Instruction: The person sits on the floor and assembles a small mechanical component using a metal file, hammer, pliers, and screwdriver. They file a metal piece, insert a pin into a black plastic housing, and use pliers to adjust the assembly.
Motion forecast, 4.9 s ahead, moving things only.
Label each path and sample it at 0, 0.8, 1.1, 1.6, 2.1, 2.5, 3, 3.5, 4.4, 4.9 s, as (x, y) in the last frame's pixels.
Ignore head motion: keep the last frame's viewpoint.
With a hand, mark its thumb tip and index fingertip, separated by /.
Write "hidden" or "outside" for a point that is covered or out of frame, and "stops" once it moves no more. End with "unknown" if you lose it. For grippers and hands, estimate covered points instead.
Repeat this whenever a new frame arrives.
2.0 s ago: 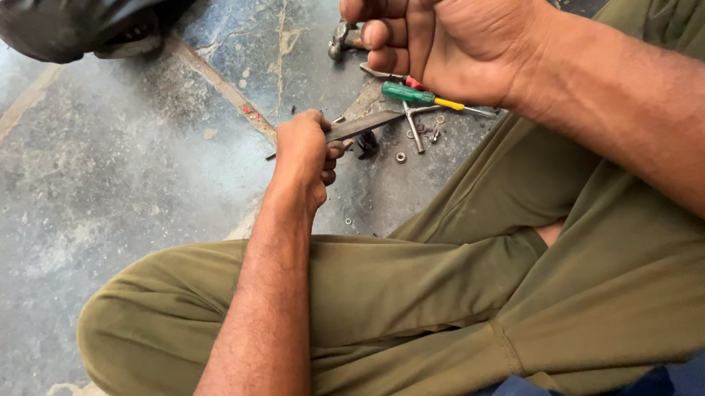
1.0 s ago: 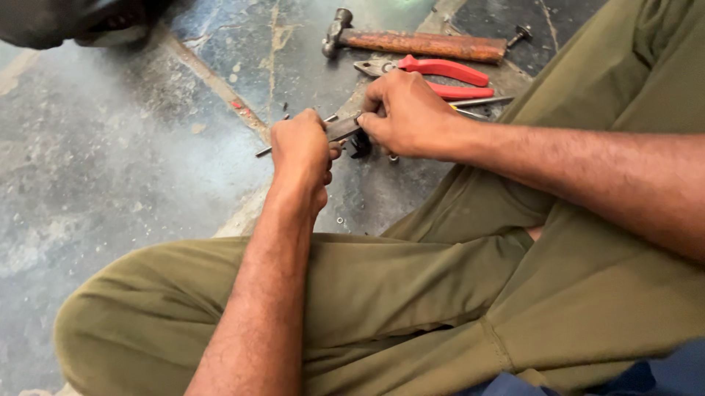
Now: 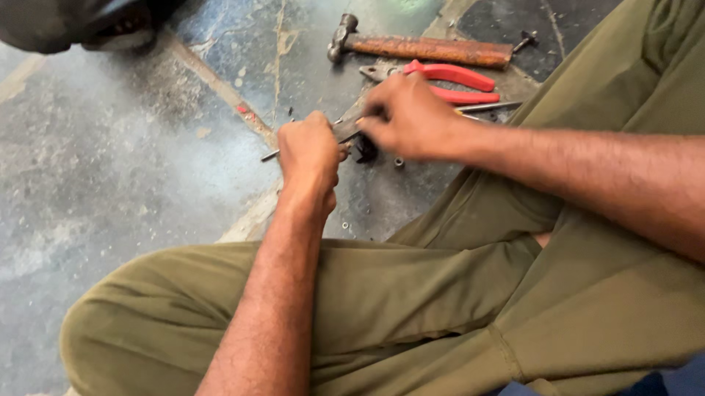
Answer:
right hand: (364, 127)/(370, 121) (367, 129)/(368, 124) (370, 123)/(372, 118) (384, 126)/(389, 124) (385, 121)/(393, 123) (386, 129)/(393, 124) (379, 128)/(385, 125) (372, 131)/(376, 129) (379, 126)/(385, 126) outside

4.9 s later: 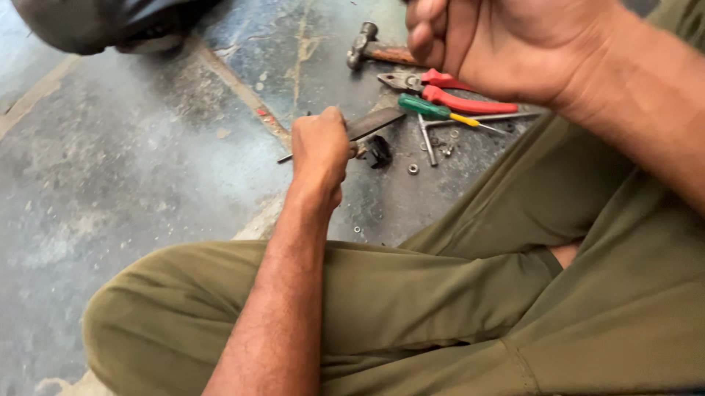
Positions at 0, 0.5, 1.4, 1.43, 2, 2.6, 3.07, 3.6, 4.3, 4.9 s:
flat metal file: (363, 125) (375, 119) (369, 121) (371, 120) (365, 129) (362, 130) (360, 137) (351, 134) (368, 135) (380, 141)
small copper contact bolt: hidden hidden (381, 111) (384, 111) (377, 121) (375, 121) (374, 128) (360, 131) outside hidden
left hand: (333, 116)/(346, 138) (343, 115)/(362, 125) (341, 113)/(356, 132) (341, 113)/(356, 132) (341, 117)/(353, 129) (340, 122)/(352, 135) (339, 125)/(350, 140) (333, 120)/(346, 133) (376, 158)/(342, 184) (412, 165)/(382, 188)

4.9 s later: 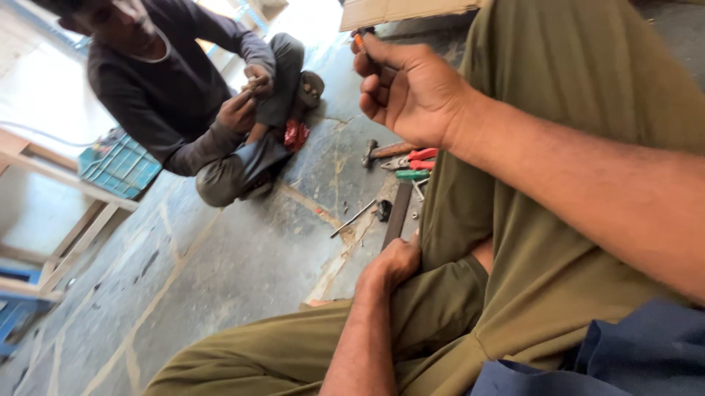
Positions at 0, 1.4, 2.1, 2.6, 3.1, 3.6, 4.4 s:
flat metal file: (397, 218) (375, 207) (375, 207) (375, 207) (375, 207) (377, 227) (391, 212)
small copper contact bolt: (360, 40) (339, 213) (339, 213) (339, 213) (339, 213) (339, 213) (342, 183)
left hand: (421, 229)/(409, 253) (413, 254)/(401, 253) (402, 256)/(390, 260) (381, 286)/(370, 288) (403, 266)/(392, 266) (369, 257)/(350, 254) (385, 235)/(372, 242)
right hand: (371, 42)/(366, 50) (396, 153)/(405, 139) (419, 154)/(424, 136) (405, 155)/(404, 140) (409, 165)/(404, 152) (411, 183)/(406, 170) (381, 173)/(387, 169)

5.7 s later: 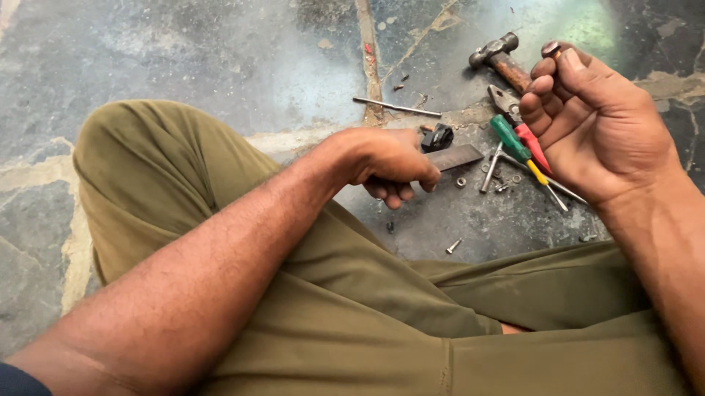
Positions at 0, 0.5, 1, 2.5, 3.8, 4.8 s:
small copper contact bolt: (552, 51) (447, 153) (456, 158) (445, 159) (447, 152) (443, 160)
right hand: (568, 59)/(557, 57) (457, 155)/(453, 151) (461, 165)/(461, 164) (453, 167)/(454, 165) (452, 162)/(451, 158) (456, 164)/(456, 162)

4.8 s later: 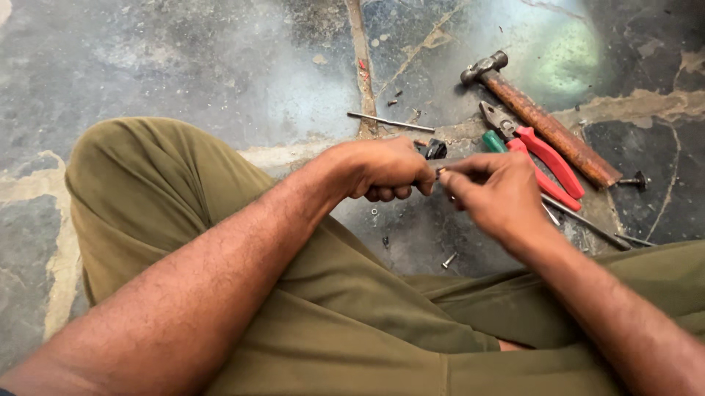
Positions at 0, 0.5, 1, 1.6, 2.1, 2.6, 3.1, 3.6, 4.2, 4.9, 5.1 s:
small copper contact bolt: (442, 172) (447, 172) (467, 163) (466, 160) (467, 161) (469, 162) (460, 162) hidden hidden hidden hidden
right hand: (453, 172)/(453, 170) (462, 170)/(467, 164) (469, 165)/(476, 160) (469, 165)/(467, 152) (471, 165)/(467, 152) (468, 168)/(469, 156) (466, 168)/(462, 160) (466, 168)/(461, 159) (462, 168)/(459, 156) (461, 173)/(458, 165) (461, 174)/(457, 164)

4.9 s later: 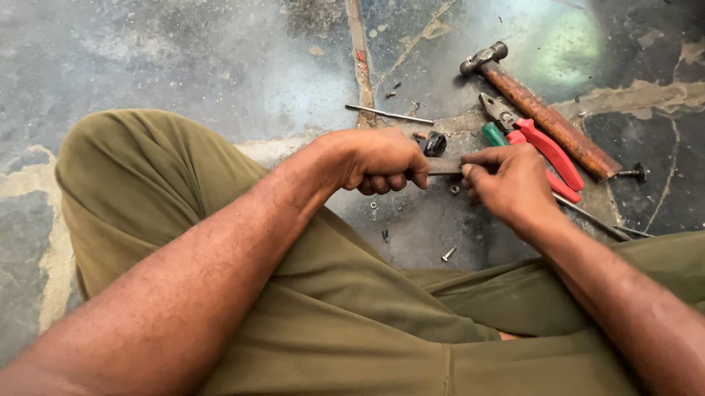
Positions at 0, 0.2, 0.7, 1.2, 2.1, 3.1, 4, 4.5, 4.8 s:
right hand: (461, 171)/(457, 163) (461, 172)/(457, 163) (458, 174)/(455, 163) (455, 173)/(452, 164) (457, 174)/(454, 166) (458, 176)/(456, 166) (457, 173)/(456, 163) (451, 177)/(445, 170) (555, 101)/(545, 100)

